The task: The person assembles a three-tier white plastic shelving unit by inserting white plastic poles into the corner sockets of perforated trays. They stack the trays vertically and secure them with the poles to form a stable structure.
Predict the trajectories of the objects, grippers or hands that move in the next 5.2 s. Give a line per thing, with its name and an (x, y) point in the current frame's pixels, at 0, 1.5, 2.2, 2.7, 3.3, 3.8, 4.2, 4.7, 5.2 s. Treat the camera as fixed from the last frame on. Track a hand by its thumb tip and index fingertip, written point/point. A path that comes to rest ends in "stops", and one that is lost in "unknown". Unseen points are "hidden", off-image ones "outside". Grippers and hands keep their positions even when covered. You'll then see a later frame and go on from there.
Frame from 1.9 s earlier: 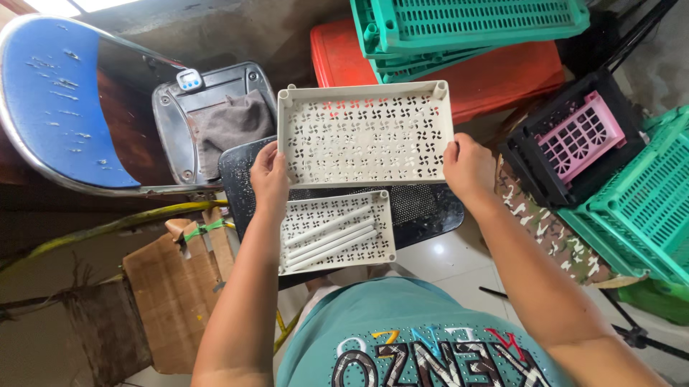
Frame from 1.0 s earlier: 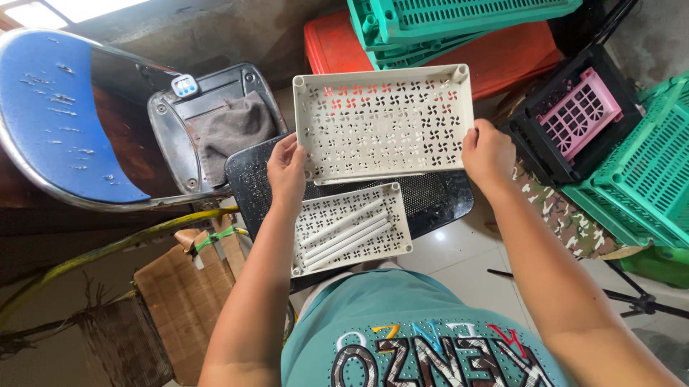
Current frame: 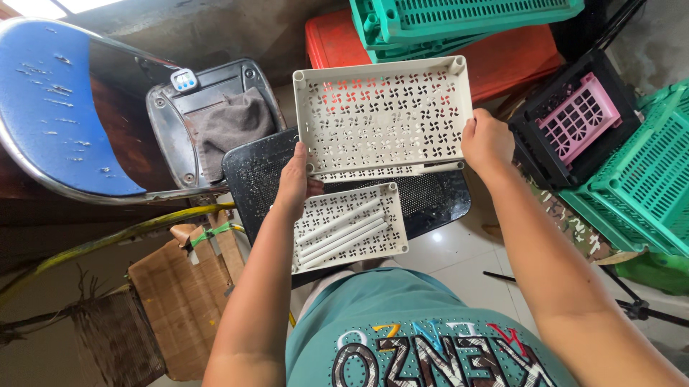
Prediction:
white perforated shelving unit: (383, 120) (377, 127) (367, 122) (366, 115) (372, 115) (369, 116) (388, 121) (379, 127) (389, 113)
left hand: (299, 147)/(317, 160) (324, 147)/(294, 136) (396, 175)/(397, 165) (396, 174)/(397, 162) (305, 169)/(294, 154) (298, 149)/(282, 131) (318, 170)/(312, 156) (333, 182)/(296, 174) (346, 130)/(326, 119)
right hand: (469, 120)/(471, 120) (462, 143)/(459, 152) (430, 131)/(455, 95) (417, 134)/(441, 100) (255, 118)/(253, 97) (242, 167)/(245, 129) (258, 146)/(261, 114) (454, 88)/(456, 78) (482, 121)/(487, 121)

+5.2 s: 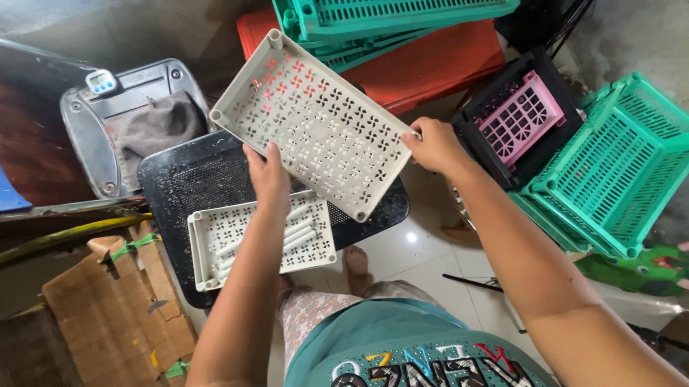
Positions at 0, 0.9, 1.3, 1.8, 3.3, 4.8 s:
white perforated shelving unit: (315, 126) (310, 119) (310, 118) (332, 123) (370, 145) (337, 154)
left hand: (271, 144)/(251, 132) (357, 157)/(339, 131) (355, 157)/(337, 130) (240, 114)/(229, 105) (297, 123)/(296, 108) (254, 155)/(262, 152)
right hand: (405, 135)/(412, 134) (381, 97)/(402, 64) (376, 100)/(395, 71) (331, 209)/(329, 183) (292, 100)/(292, 100) (417, 144)/(421, 135)

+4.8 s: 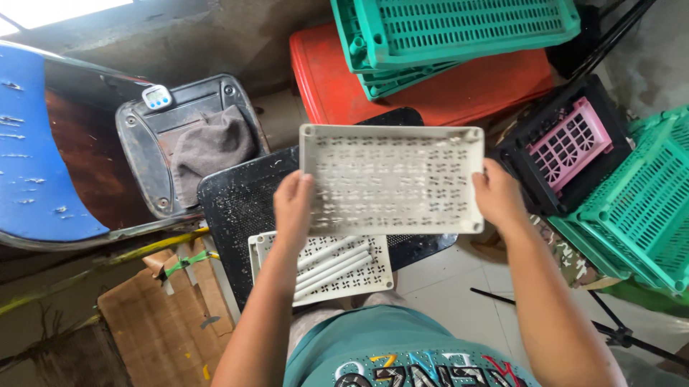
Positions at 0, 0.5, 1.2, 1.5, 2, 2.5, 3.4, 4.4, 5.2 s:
white perforated shelving unit: (391, 180) (353, 169) (341, 161) (344, 162) (342, 178) (357, 174) (364, 165) (363, 156) (368, 155)
white plastic pole: (323, 253) (323, 253) (323, 253) (317, 248) (326, 304) (307, 281) (241, 297) (254, 296) (279, 264)
left hand: (308, 177)/(314, 173) (232, 190)/(237, 183) (306, 252)/(308, 245) (307, 253)/(308, 244) (314, 263)/(310, 256) (293, 233)/(269, 206) (301, 216)/(290, 204) (296, 208)/(285, 191) (306, 210)/(293, 202)
right hand: (475, 173)/(479, 162) (437, 157)/(447, 132) (381, 194)/(375, 188) (385, 198)/(378, 192) (383, 212)/(378, 197) (338, 195)/(330, 190) (282, 213)/(279, 201) (228, 233)/(273, 236) (242, 211)/(290, 213)

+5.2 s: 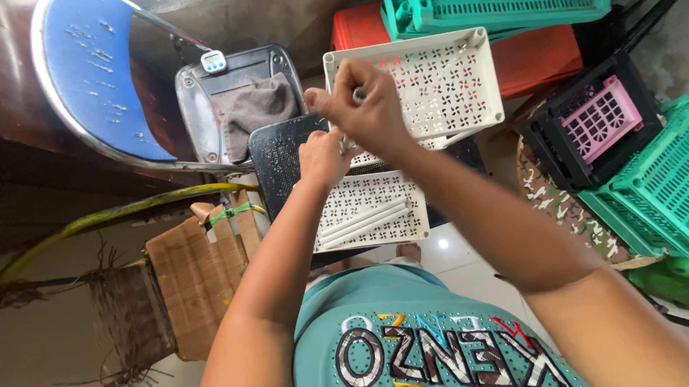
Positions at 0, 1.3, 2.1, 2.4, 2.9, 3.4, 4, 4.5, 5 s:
white perforated shelving unit: (415, 95) (421, 93) (421, 93) (421, 93) (396, 98) (391, 94) stops
white plastic pole: (354, 113) (340, 122) stops
white plastic pole: (362, 217) (362, 217) (376, 211) (449, 187) (610, 85) (602, 73) (570, 91) (571, 90) (557, 93)
left hand: (352, 151)/(340, 144) (349, 179)/(319, 156) (355, 195)/(349, 182) (400, 172)/(404, 162) (452, 141)/(451, 114) (450, 136)/(446, 116) (442, 132)/(439, 113) stops
right hand: (314, 95)/(354, 104) (394, 201)/(389, 189) (414, 216)/(408, 204) (461, 171)/(456, 161) (628, 47)/(642, 33) (598, 59)/(602, 38) (557, 62)/(552, 82) (541, 59)/(561, 83) (509, 65)/(548, 87)

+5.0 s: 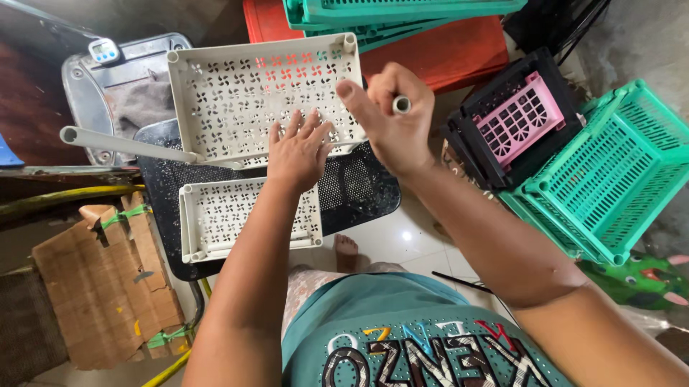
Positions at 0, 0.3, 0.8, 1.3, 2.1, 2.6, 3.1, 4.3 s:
white perforated shelving unit: (269, 100) (266, 101) (265, 100) (265, 99) (262, 96) (260, 105) (268, 104) (278, 74)
white plastic pole: (382, 118) (380, 104) (371, 107) (368, 108) (367, 101) (366, 115) (370, 137) (228, 4)
left hand: (328, 144)/(326, 123) (327, 144)/(325, 123) (327, 144)/(325, 123) (327, 142)/(326, 123) (326, 138)/(324, 117) (322, 151)/(318, 122) (275, 160)/(239, 154) (328, 136)/(313, 138)
right hand: (346, 85)/(386, 110) (344, 76)/(382, 97) (343, 92)/(377, 110) (365, 84)/(387, 100) (334, 89)/(383, 89) (350, 138)/(355, 117) (357, 153)/(355, 146) (366, 117)/(363, 105)

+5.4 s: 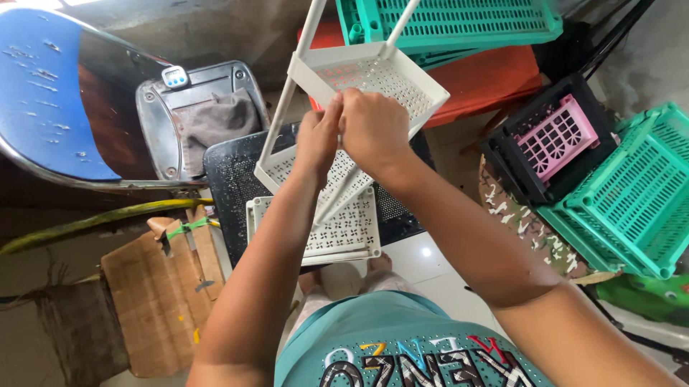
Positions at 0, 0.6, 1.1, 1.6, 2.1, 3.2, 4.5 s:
white plastic pole: hidden (342, 226) (342, 226) (342, 226) (330, 180) (544, 105) (592, 73)
left hand: (334, 95)/(336, 113) (298, 76)/(308, 93) (293, 94)/(306, 90) (290, 116)/(295, 108) (282, 116)/(287, 106) (374, 143)/(358, 102) (392, 155)/(398, 122)
right hand: (340, 115)/(349, 115) (401, 139)/(403, 124) (402, 147)/(399, 145) (369, 187)/(367, 178) (367, 199)/(361, 190) (563, 101)/(552, 107) (533, 84)/(520, 103)

